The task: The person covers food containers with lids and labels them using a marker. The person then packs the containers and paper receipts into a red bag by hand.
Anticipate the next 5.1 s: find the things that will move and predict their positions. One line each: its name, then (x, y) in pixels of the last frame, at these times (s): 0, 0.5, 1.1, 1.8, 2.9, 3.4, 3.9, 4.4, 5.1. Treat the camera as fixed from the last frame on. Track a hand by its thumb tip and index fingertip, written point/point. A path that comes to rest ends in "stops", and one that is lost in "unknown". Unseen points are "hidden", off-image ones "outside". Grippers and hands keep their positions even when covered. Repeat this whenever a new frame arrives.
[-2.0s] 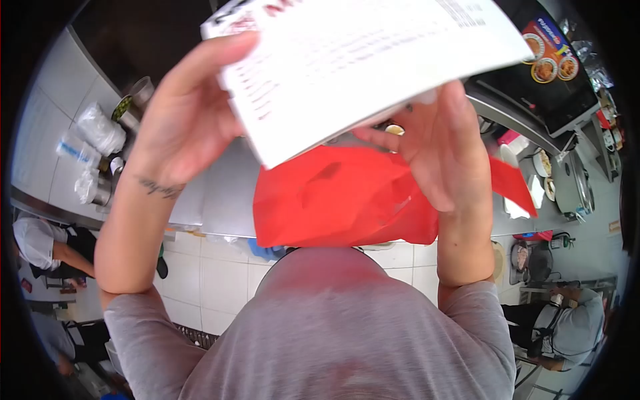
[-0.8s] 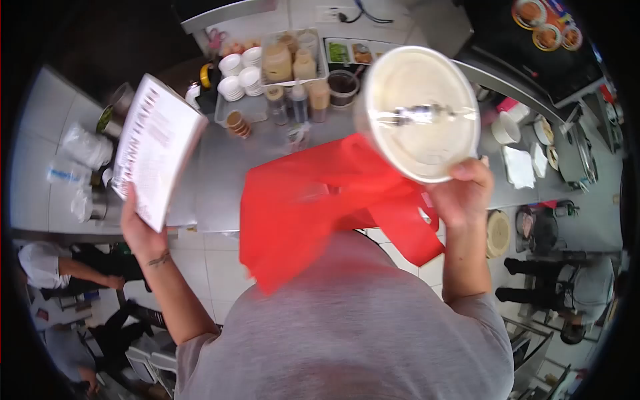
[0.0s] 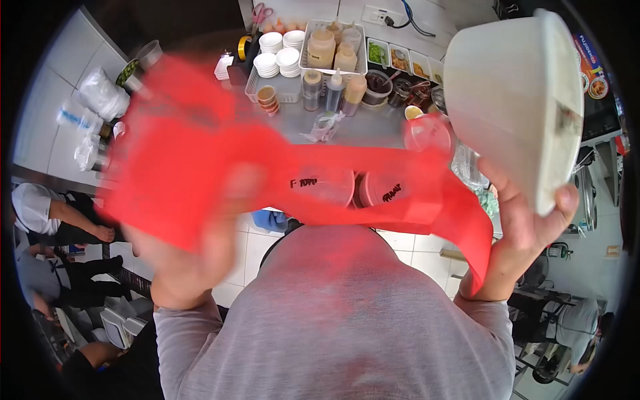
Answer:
red bag: (290, 175) (279, 162) (262, 149) (319, 162) (353, 183) (356, 176) (361, 199) (354, 185) (347, 183)
paper tub with cream-colored lid: (520, 110) (374, 142) (351, 213) (405, 138) (457, 170) (443, 200) (452, 184) stops
left hand: (260, 180)/(233, 149) (212, 132)/(209, 58) unknown
right hand: (560, 197)/(545, 118) (453, 191)/(387, 118) (430, 241)/(360, 163) (442, 180)/(426, 135) (476, 208)/(463, 170) (450, 222)/(447, 214) (422, 211)/(419, 194) (426, 182)/(416, 164) (392, 223)/(392, 206)

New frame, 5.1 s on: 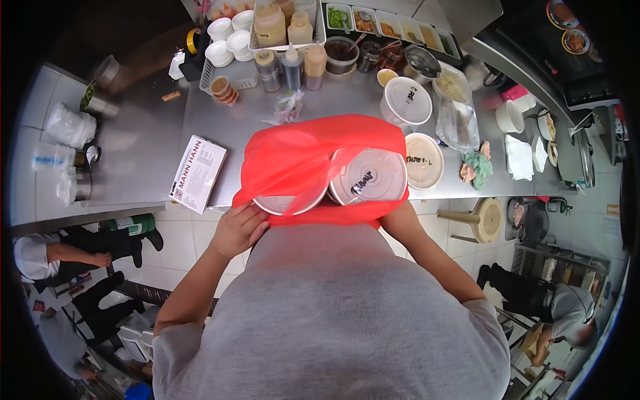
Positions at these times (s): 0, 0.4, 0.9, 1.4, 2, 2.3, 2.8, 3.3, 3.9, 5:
red bag: (320, 165) (313, 162) (311, 160) (319, 159) (318, 163) (317, 163) (319, 166) (310, 160) (311, 178) (328, 171)
paper tub with cream-colored lid: (422, 161) (422, 161) (422, 161) (422, 161) (434, 161) (454, 154) (422, 158) stops
white lidded tub labeled Tofu: (288, 190) (288, 190) (288, 190) (288, 190) (280, 164) (273, 166) (278, 156) (276, 155) (283, 173) (283, 173)
left hand: (267, 223)/(265, 215) (272, 223)/(263, 193) (328, 188)/(324, 182) (256, 143)/(246, 120) (241, 154)/(233, 114) (224, 148)/(219, 110) (242, 161)/(225, 141) (229, 166)/(233, 141) (224, 212)/(227, 164) (250, 185)/(254, 143)
right hand: (374, 205)/(372, 185) (414, 226)/(406, 221) (376, 124)/(371, 114) (431, 153)/(435, 146) (441, 182)/(433, 175) (465, 179)/(454, 167) (434, 181)/(425, 173) (289, 191)/(284, 186) (391, 154)/(394, 149) (425, 113)/(422, 118)

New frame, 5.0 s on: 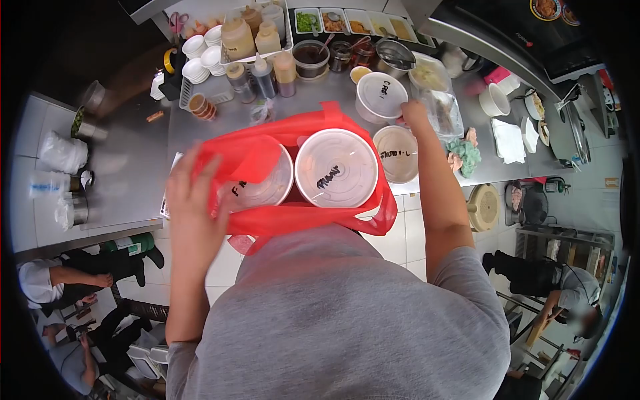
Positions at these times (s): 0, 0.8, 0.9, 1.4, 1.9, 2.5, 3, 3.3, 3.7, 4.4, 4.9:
red bag: (295, 175) (231, 174) (266, 177) (311, 185) (311, 185) (311, 185) (311, 185) (311, 185) (311, 185) (387, 205) (308, 159)
paper tub with cream-colored lid: (396, 154) (396, 154) (396, 154) (397, 155) (433, 169) (478, 133) (454, 114) (321, 68) (345, 152) hidden hidden
white lidded tub labeled Pancit: (336, 168) (336, 168) (336, 168) (336, 168) (344, 169) (342, 49) (177, 30) (129, 61) (140, 64) (342, 150) (340, 134)
white lidded tub labeled C. Pao: (382, 96) (293, 160) (248, 175) stops
left hand: (220, 196)/(216, 156) (150, 136)/(165, 98) (169, 136)/(170, 83) (348, 140)/(366, 131) (348, 133)/(353, 128) (301, 5)/(311, 3) (134, 23)/(146, 17) (90, 68)/(100, 57) (101, 58)/(114, 45) (332, 104)/(339, 97) (233, 153)/(221, 114)
right hand: (402, 105)/(400, 111) (338, 127)/(325, 116) (310, 134)/(303, 121) (413, 174)/(405, 168) (440, 194)/(434, 183) (490, 168)/(476, 146) (501, 150)/(467, 104) (389, 80)/(358, 69) (384, 138)/(362, 131) (508, 177)/(491, 162) (431, 220)/(474, 90)

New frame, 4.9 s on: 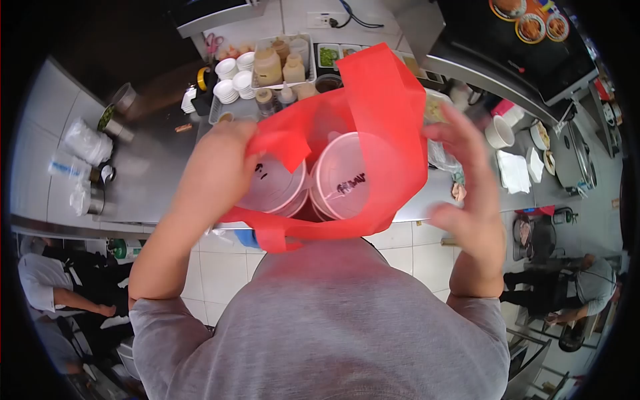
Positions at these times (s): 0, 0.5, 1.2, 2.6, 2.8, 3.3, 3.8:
white Mann Hann takeout box: (204, 208) (204, 208) (205, 197) (186, 217) (107, 218) (319, 149) (315, 144)
red bag: (325, 165) (268, 172) (188, 182) (283, 191) (283, 172) (314, 203) (327, 173)
left hand: (264, 157)/(258, 125) (63, 61)/(91, 31) (205, 211)/(189, 217) (179, 238)/(183, 234) (106, 258)/(111, 247) (234, 127)/(269, 122) (270, 137)/(275, 170)
right hand: (419, 207)/(451, 107) (538, 42)/(548, 74) (513, 90)/(486, 65) (507, 97)/(485, 65) (510, 99)/(487, 67) (530, 121)/(510, 92) (524, 121)/(508, 95)

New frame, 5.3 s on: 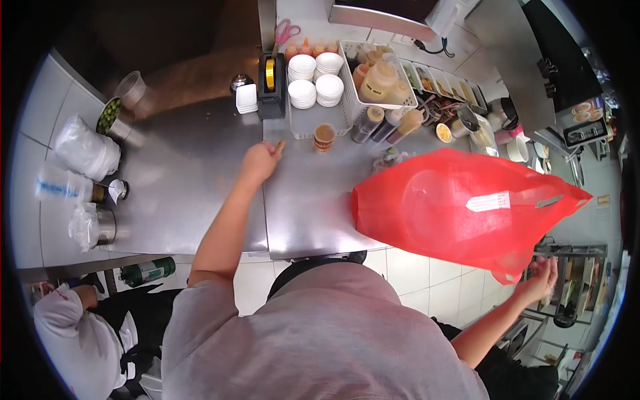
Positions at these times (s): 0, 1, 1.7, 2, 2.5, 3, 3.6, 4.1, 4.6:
red bag: (455, 210) (455, 210) (455, 210) (455, 210) (455, 210) (455, 210) (455, 210) (455, 210) (515, 244)
small brown sachet: (279, 148) (311, 152) stops
left hand: (281, 157)/(272, 152) (194, 157)/(182, 156) (205, 116)/(205, 110) (206, 119)/(207, 110) (225, 110)/(224, 108) (227, 112)/(228, 113) (435, 75)/(437, 75) (525, 196)/(524, 145) (499, 260)/(503, 240)
right hand: (548, 263)/(552, 257) (387, 273)/(386, 269) (340, 296)/(342, 292) (337, 291)/(339, 288) (336, 294)/(338, 291) (338, 302)/(340, 298) (374, 309)/(372, 308) (508, 239)/(506, 232) (579, 211)/(588, 203)

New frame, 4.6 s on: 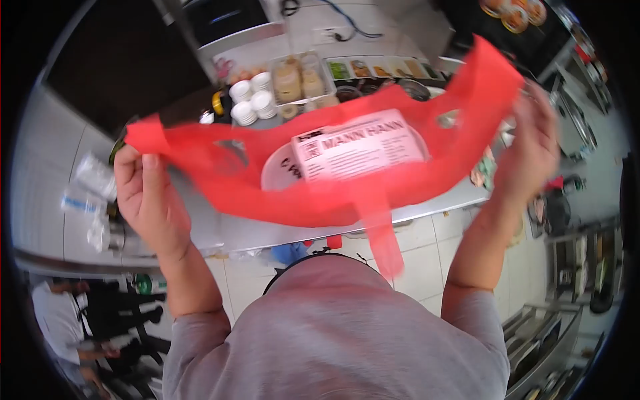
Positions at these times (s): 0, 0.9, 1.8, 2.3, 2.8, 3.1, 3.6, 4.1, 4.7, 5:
white Mann Hann takeout box: (358, 150) (358, 150) (350, 155) hidden hidden hidden (154, 232) hidden hidden hidden
red bag: (335, 170) (209, 167) (376, 152) (305, 176) (207, 199) (200, 200) (183, 202) (185, 215) (202, 220) (202, 220)
white lidded tub labeled C. Pao: (287, 170) hidden (298, 189) hidden hidden hidden hidden hidden hidden hidden
small clear plastic bag of condiments: (316, 152) (316, 152) (316, 152) (316, 152) (312, 145) (343, 133) (103, 277) (133, 263) hidden hidden
left hand: (142, 155)/(141, 141) (244, 172)/(239, 173) (223, 128)/(216, 100) (108, 145)/(115, 134) (100, 143)/(108, 134) (103, 138)/(109, 128) (150, 267)/(150, 260) (151, 296)/(150, 294) (115, 235)/(113, 232) (100, 234)/(98, 230)
right hand: (519, 104)/(533, 86) (206, 298)/(201, 268) (411, 179)/(407, 174) (341, 203)/(335, 188) (312, 160)/(306, 147) (333, 137)/(338, 122) (118, 287)/(94, 258) (138, 268)/(133, 257) (114, 324)/(106, 318) (106, 290)/(102, 283)

